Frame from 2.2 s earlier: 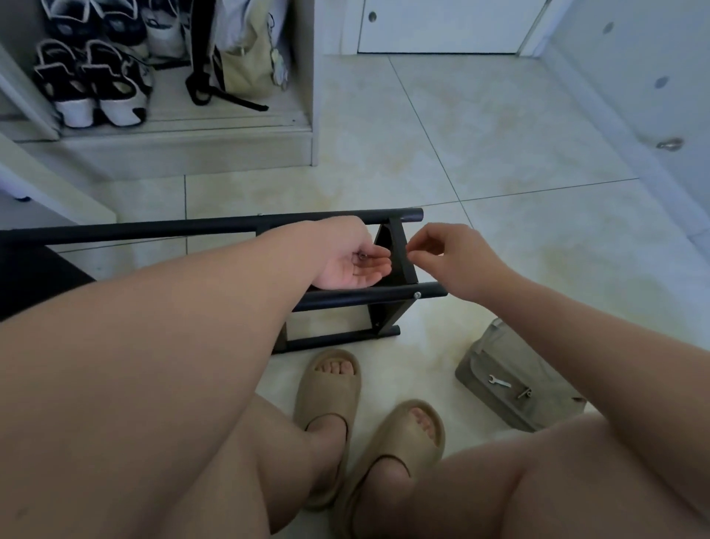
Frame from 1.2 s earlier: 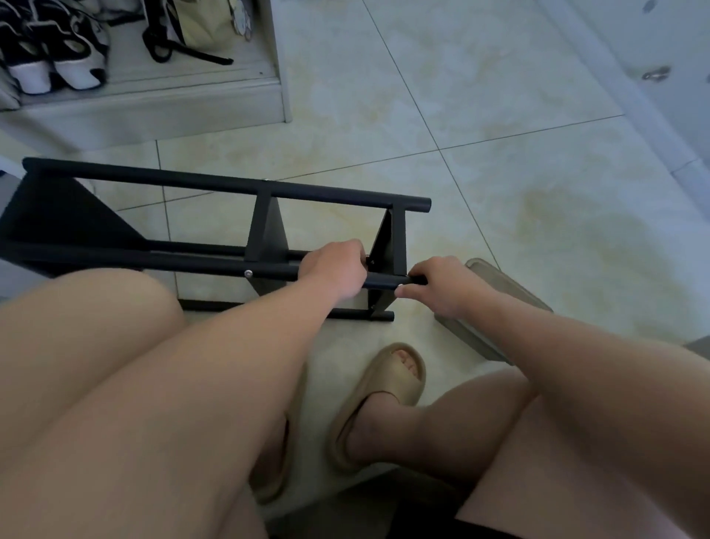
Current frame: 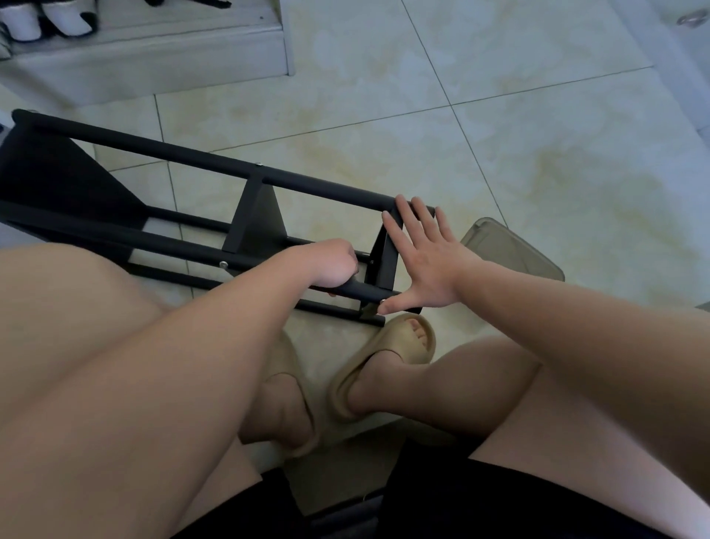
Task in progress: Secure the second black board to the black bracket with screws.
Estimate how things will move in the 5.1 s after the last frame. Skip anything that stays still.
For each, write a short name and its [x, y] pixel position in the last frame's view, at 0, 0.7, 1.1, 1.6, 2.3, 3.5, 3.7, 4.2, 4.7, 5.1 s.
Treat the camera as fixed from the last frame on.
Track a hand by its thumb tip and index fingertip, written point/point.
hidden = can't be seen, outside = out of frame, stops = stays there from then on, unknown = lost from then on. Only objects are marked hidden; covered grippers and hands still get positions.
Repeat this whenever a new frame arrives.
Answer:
black metal shelf rack: [222, 220] [236, 222] [238, 221] stops
left hand: [341, 271]/[342, 287] [372, 267]/[384, 275] [368, 273]/[383, 275] [373, 283]/[369, 286] [375, 289]/[375, 297] stops

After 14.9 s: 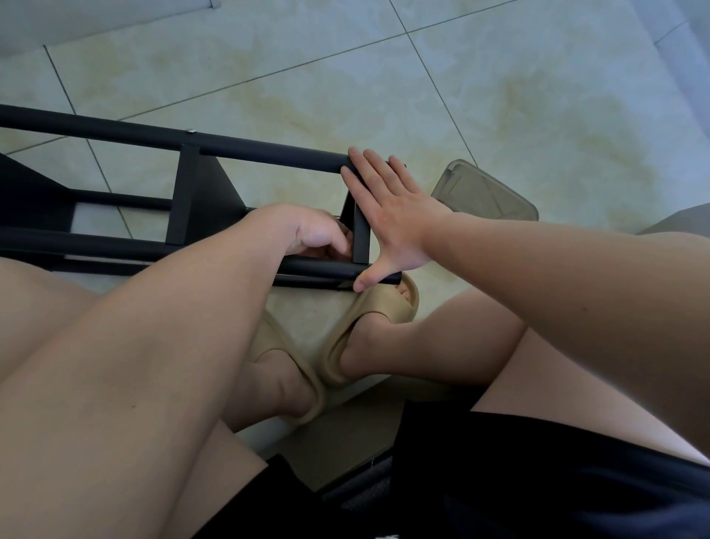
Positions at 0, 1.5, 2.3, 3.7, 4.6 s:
left hand: [343, 262]/[357, 261] [344, 266]/[361, 266] [346, 264]/[358, 270] [343, 268]/[352, 272] [339, 272]/[347, 280]
right hand: [349, 287]/[349, 163] [346, 289]/[348, 167] [346, 290]/[347, 166] [342, 295]/[344, 173] [338, 301]/[343, 177]

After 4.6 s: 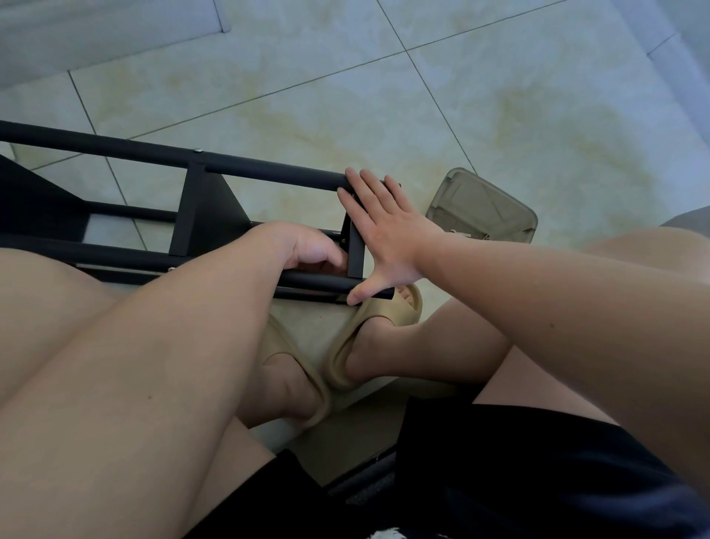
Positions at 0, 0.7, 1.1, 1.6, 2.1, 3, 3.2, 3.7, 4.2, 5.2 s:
left hand: [343, 275]/[351, 282] [342, 275]/[347, 282] [341, 275]/[350, 282] [341, 273]/[347, 284] [341, 273]/[343, 284] [338, 278]/[343, 282] [343, 281]/[340, 292] [343, 280]/[342, 289] [346, 281]/[339, 288] [344, 280]/[344, 293]

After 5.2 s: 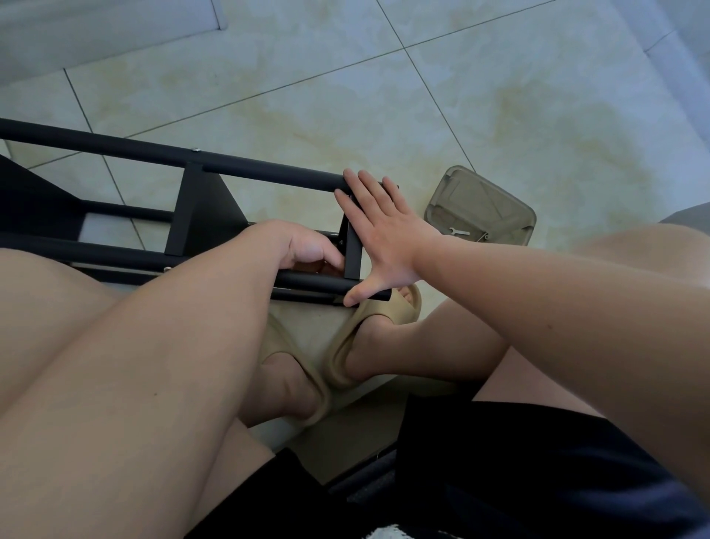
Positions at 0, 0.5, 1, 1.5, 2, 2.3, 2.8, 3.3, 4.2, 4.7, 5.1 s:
black metal shelf rack: [186, 217] [186, 217] [186, 216] [187, 216] [187, 216] [187, 216] [188, 216] [188, 216] [215, 227] [199, 158] [171, 131]
left hand: [343, 279]/[343, 292] [342, 278]/[344, 290] [342, 278]/[343, 291] [342, 276]/[341, 288] [340, 279]/[348, 289] [338, 276]/[347, 285] [343, 279]/[344, 292] [339, 278]/[353, 285] [315, 168]/[284, 183] [290, 82]/[261, 111] [296, 138]/[268, 148]
right hand: [339, 301]/[343, 186] [338, 301]/[344, 186] [337, 301]/[342, 185] [338, 302]/[343, 186] [339, 301]/[343, 186] [338, 301]/[343, 186] [339, 301]/[343, 186] [340, 300]/[343, 187] [365, 204]/[377, 199] [355, 100]/[366, 104] [350, 138]/[353, 131]

